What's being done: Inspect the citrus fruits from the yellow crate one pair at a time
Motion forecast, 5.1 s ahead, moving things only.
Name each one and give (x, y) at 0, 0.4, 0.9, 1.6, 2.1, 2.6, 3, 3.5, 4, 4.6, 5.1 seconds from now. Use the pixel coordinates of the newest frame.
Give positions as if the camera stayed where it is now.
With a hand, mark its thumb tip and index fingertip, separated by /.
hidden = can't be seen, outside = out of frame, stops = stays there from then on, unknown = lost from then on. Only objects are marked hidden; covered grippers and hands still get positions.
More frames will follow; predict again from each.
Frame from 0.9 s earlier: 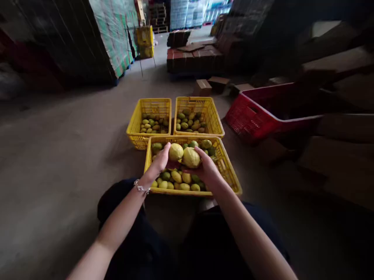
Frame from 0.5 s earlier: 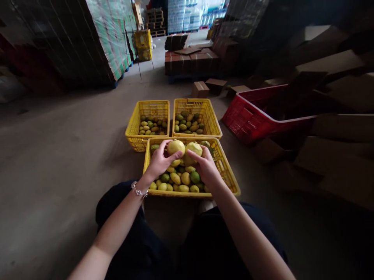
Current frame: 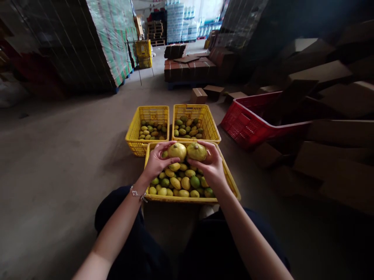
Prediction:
small round yellow lemon: (177, 152) (174, 151) (166, 153) (165, 155) (165, 156) (164, 157) (166, 159) (166, 158) (165, 159) (169, 158) (171, 148)
large bumpy yellow-green lemon: (196, 152) (190, 156) (190, 159) (196, 162) (197, 164) (192, 163) (191, 164) (192, 166) (193, 167) (190, 161) (204, 155)
left hand: (180, 160)/(175, 143) (173, 148)/(172, 143) (162, 144)/(170, 147) (163, 146)/(169, 147) (160, 145)/(167, 147) (160, 148)/(165, 149) (162, 150)/(167, 150) (163, 153)/(171, 151) (162, 150)/(169, 152) (163, 153)/(170, 152) (177, 152)/(167, 138)
right hand: (189, 160)/(198, 143) (193, 152)/(192, 148) (193, 152)/(187, 152) (197, 150)/(191, 153) (199, 153)/(196, 153) (196, 151)/(193, 154) (195, 153)/(192, 154) (194, 157)/(189, 156) (194, 156)/(190, 157) (193, 154)/(189, 154) (201, 151)/(210, 147)

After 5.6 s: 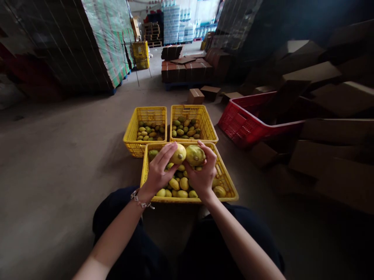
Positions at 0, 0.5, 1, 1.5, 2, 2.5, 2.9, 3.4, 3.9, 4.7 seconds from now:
small round yellow lemon: (178, 154) (177, 154) (174, 155) (172, 153) (172, 153) (167, 156) (164, 158) (165, 156) (162, 158) (160, 156)
large bumpy yellow-green lemon: (195, 155) (195, 155) (192, 156) (191, 154) (187, 155) (182, 162) (189, 161) (190, 161) (189, 162) (191, 160)
left hand: (181, 163)/(176, 147) (181, 163)/(178, 145) (180, 163)/(178, 147) (177, 159)/(172, 144) (165, 147)/(170, 143) unknown
right hand: (185, 159)/(200, 146) (186, 160)/(201, 148) (183, 161)/(197, 148) (182, 159)/(194, 148) (192, 151)/(189, 148) (184, 154)/(181, 153) (191, 152)/(188, 153) (192, 151)/(187, 152) (191, 153)/(184, 152) (196, 151)/(187, 147)

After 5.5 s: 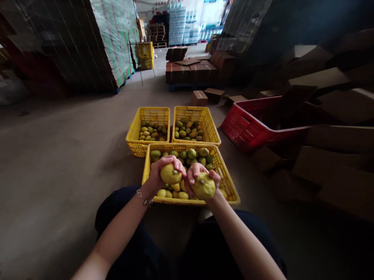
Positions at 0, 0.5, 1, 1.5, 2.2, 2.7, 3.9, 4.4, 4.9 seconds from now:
small round yellow lemon: (171, 173) (171, 173) (170, 159) (167, 161) (173, 171) (169, 223) hidden hidden hidden
large bumpy yellow-green lemon: (203, 186) (203, 188) (190, 161) (198, 164) (202, 165) (218, 165) hidden hidden hidden
left hand: (173, 159)/(176, 169) (174, 156)/(176, 167) (162, 153)/(170, 148) (163, 151)/(167, 148) (171, 162)/(174, 161) (177, 207)/(174, 212) (159, 186)/(157, 185) (155, 194)/(161, 190) (174, 175)/(172, 166)
right hand: (211, 171)/(198, 176) (206, 169)/(196, 178) (195, 157)/(187, 151) (203, 155)/(195, 149) (207, 157)/(201, 150) (225, 158)/(219, 149) unknown

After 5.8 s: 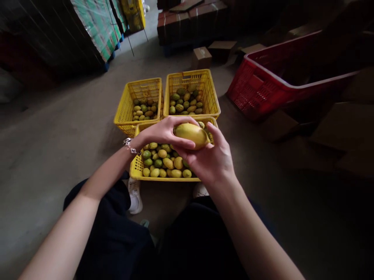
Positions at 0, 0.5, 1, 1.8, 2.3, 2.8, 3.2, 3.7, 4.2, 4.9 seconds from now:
large smooth oblong yellow lemon: (191, 136) (203, 141) (206, 139) (178, 138) (168, 135) (177, 135) (170, 143) stops
pale yellow-green lemon with dark tip: (155, 173) (155, 173) (156, 173) (151, 141) (139, 139) (145, 140) (143, 143) (151, 145) (149, 145) (147, 144)
left hand: (191, 143)/(196, 127) (165, 169)/(169, 166) (166, 177)/(162, 172) (155, 143)/(158, 134) (154, 151)/(149, 129) (158, 149)/(155, 128) (148, 135)/(158, 136) (149, 132)/(162, 148) unknown
right hand: (204, 124)/(195, 126) (214, 128)/(197, 130) (216, 126)/(204, 127) (175, 138)/(182, 129) (158, 150)/(173, 124) (166, 143)/(178, 123) (164, 144)/(167, 129) (173, 134)/(161, 142) (170, 134)/(169, 140) (176, 132)/(172, 135)

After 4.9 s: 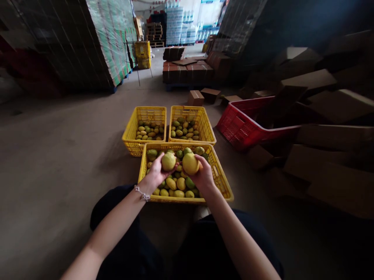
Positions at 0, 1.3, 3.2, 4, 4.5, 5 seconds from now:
left hand: (165, 153)/(172, 153) (160, 151)/(161, 154) (161, 154)/(165, 156) (160, 159)/(165, 155) (160, 158)/(165, 157) (161, 156)/(166, 157)
right hand: (194, 154)/(189, 156) (194, 161)/(191, 162) stops

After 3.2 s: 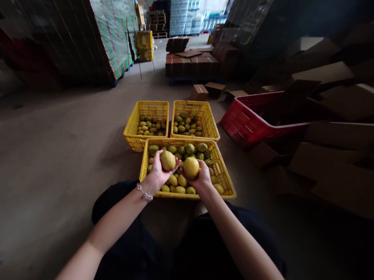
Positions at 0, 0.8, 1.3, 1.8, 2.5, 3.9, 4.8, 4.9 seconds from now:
right hand: (195, 159)/(194, 160) (196, 160)/(193, 160) (197, 159)/(194, 160) (197, 158)/(193, 158) (195, 161)/(191, 159) (191, 156)/(185, 159) (196, 157)/(189, 158) (198, 157)/(190, 158)

